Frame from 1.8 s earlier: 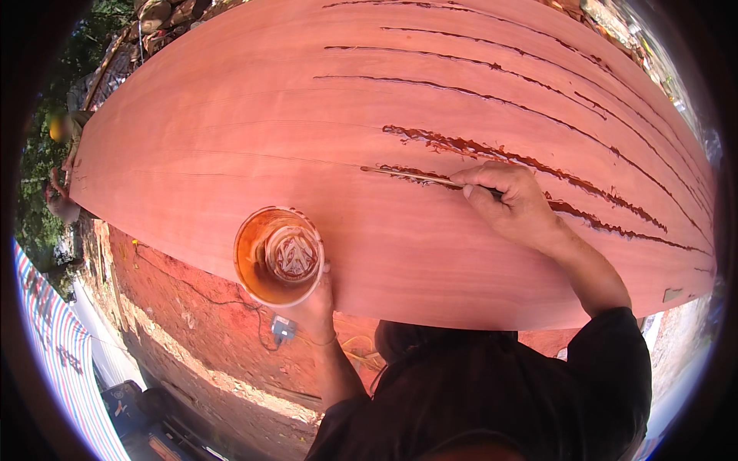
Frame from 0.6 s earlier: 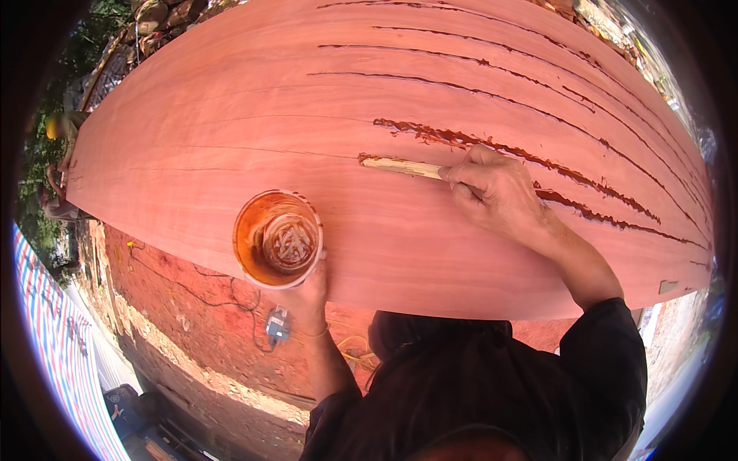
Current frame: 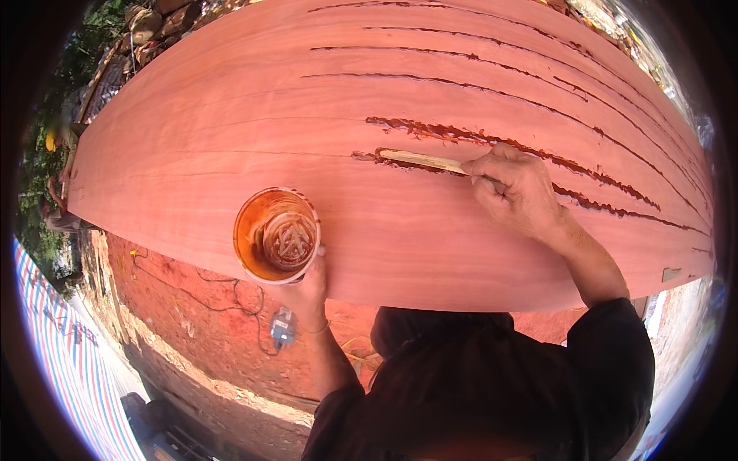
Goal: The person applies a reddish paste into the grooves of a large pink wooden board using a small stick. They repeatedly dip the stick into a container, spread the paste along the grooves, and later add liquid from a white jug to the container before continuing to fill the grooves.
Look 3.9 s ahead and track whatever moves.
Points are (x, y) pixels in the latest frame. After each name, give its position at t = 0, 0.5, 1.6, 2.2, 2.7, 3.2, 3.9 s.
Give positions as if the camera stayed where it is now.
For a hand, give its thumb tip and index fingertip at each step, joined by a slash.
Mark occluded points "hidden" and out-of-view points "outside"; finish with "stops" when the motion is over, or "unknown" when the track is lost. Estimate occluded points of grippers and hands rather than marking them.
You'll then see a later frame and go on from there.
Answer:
flat wooden stick: (432, 163) (445, 160) (470, 165) (471, 190) (466, 193) (468, 187) (549, 223)
left hand: (320, 244)/(245, 238) (315, 243)/(245, 230) (317, 241)/(246, 227) (316, 242)/(242, 231) (316, 243)/(244, 229) (306, 238)/(240, 226) (303, 238)/(238, 225)
right hand: (482, 178)/(468, 168) (487, 178)/(473, 170) (507, 172)/(490, 166) (516, 220)/(505, 204) (506, 220)/(498, 206) (494, 223)/(494, 211) (567, 256)/(567, 242)

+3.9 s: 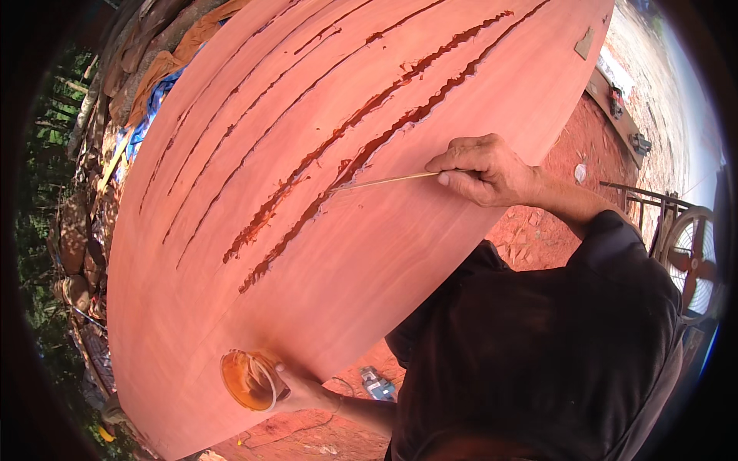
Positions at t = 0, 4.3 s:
flat wooden stick: (398, 179) (481, 112)
right hand: (446, 180)/(433, 170) (521, 125)/(512, 119)

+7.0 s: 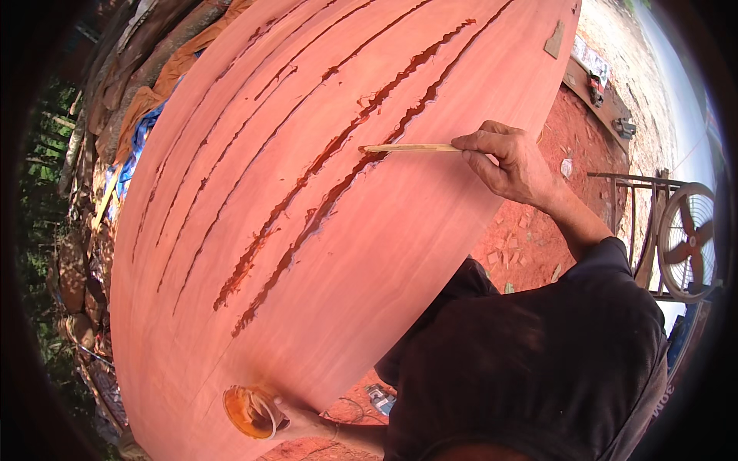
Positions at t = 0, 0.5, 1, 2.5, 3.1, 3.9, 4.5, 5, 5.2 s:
orange-stained plastic cup: hidden hidden hidden (292, 309) (490, 181) (616, 96) (601, 56) (578, 8) (579, 15)
flat wooden stick: (417, 148) (413, 158) (442, 127) (424, 139) (543, 122) (604, 86) (583, 27) (581, 35) (581, 40)
right hand: (479, 154)/(465, 145) (469, 165)/(454, 156) (487, 152)/(477, 143) (457, 172)/(454, 156) (562, 158)/(549, 147) (618, 125)/(614, 118) (608, 78)/(601, 70) unknown

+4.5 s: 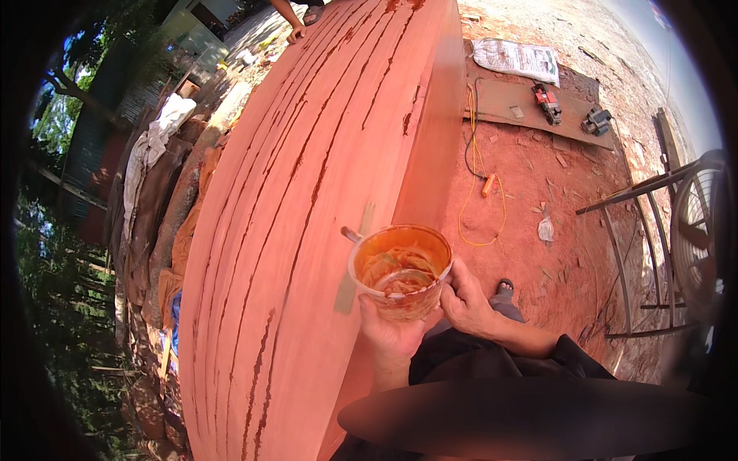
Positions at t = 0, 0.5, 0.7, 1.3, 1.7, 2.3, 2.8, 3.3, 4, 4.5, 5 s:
orange-stained plastic cup: (400, 271) (296, 286) (311, 282) (382, 224) (447, 125) (508, 85) (554, 56) (518, 24) (489, 5) outside outside
flat wooden stick: (360, 241) (350, 273) (365, 265) (324, 223) (410, 124) (508, 79) (539, 55) (553, 35) (534, 9) outside outside
left hand: (351, 297)/(377, 256) (277, 326)/(294, 262) (294, 321)/(306, 260) (367, 264)/(352, 234) (423, 144)/(439, 130) (497, 76)/(491, 80) (541, 42)/(547, 57) (504, 14)/(512, 24) (474, 0)/(483, 4) outside outside
right hand: (433, 281)/(427, 265) (596, 271)/(500, 249) (619, 196)/(496, 193) (478, 186)/(466, 183) (486, 153)/(480, 162) (539, 107)/(536, 113) (565, 83)/(561, 89) (561, 43)/(556, 44) (536, 14)/(532, 15) outside outside

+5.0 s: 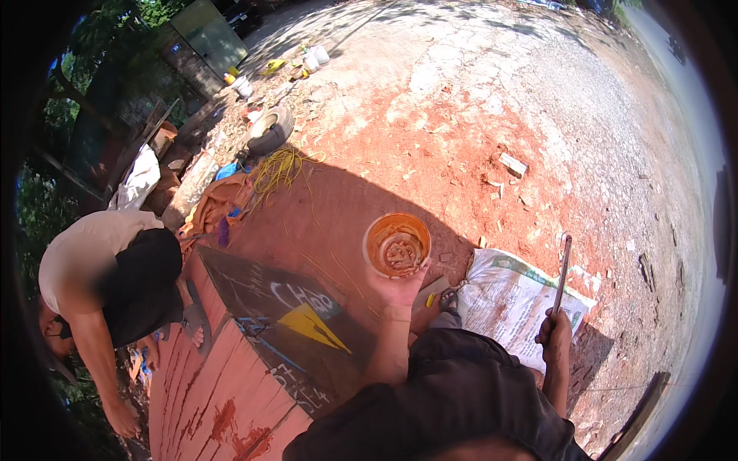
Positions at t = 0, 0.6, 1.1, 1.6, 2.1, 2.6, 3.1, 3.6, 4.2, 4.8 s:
orange-stained plastic cup: (398, 245) (373, 132) (366, 68) (356, 50) (345, 29) (335, 16) (316, 15) (308, 22) (302, 21) (313, 30)
flat wooden stick: (562, 280) (487, 119) (448, 66) (419, 46) (395, 25) (355, 10) (341, 11) (321, 21) (318, 22) (313, 35)
left hand: (365, 255)/(392, 230) (348, 152)/(362, 141) (352, 93)/(364, 88) (344, 68)/(358, 68) (338, 44)/(346, 45) (347, 29)/(336, 30) (328, 26)/(321, 26) (322, 34)/(317, 35) (317, 31)/(310, 33) (327, 38)/(324, 44)
right hand: (553, 314)/(547, 315) (491, 138)/(487, 147) (454, 71)/(452, 80) (422, 50)/(420, 54) (396, 29)/(398, 30) (360, 11)/(361, 12) (344, 11)/(345, 12) (326, 18)/(328, 18) (320, 22)/(323, 21) (317, 32)/(319, 32)

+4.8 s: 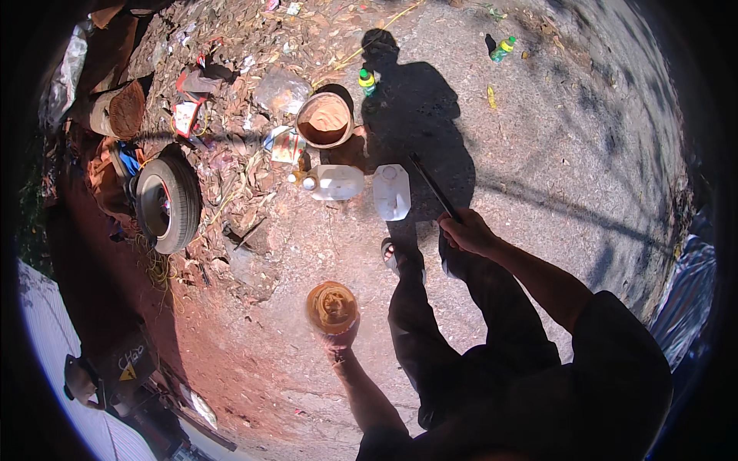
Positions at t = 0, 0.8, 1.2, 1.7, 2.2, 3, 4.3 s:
orange-stained plastic cup: (331, 308) (356, 239) (359, 237) (352, 244) stops
flat wooden stick: (436, 190) (419, 165) (404, 161) (397, 164) (398, 163) (407, 149) (424, 143)
white plastic jug: (391, 192) (391, 192) (391, 192) (389, 191) (393, 188) (404, 178) (427, 175)
white jug cap: (390, 174) (390, 174) (390, 174) (388, 172) (389, 171) (397, 157) (394, 166)
left hand: (354, 310)/(331, 297) (354, 243)/(351, 237) (344, 232)/(353, 231) (337, 241)/(338, 237) (322, 249)/(337, 253) (359, 223)/(361, 220) (396, 166)/(390, 168)
right hand: (443, 222)/(444, 231) (416, 198)/(413, 201) (404, 194)/(402, 197) (396, 194)/(394, 198) (398, 191)/(396, 193) (409, 174)/(406, 177) (433, 165)/(431, 164)

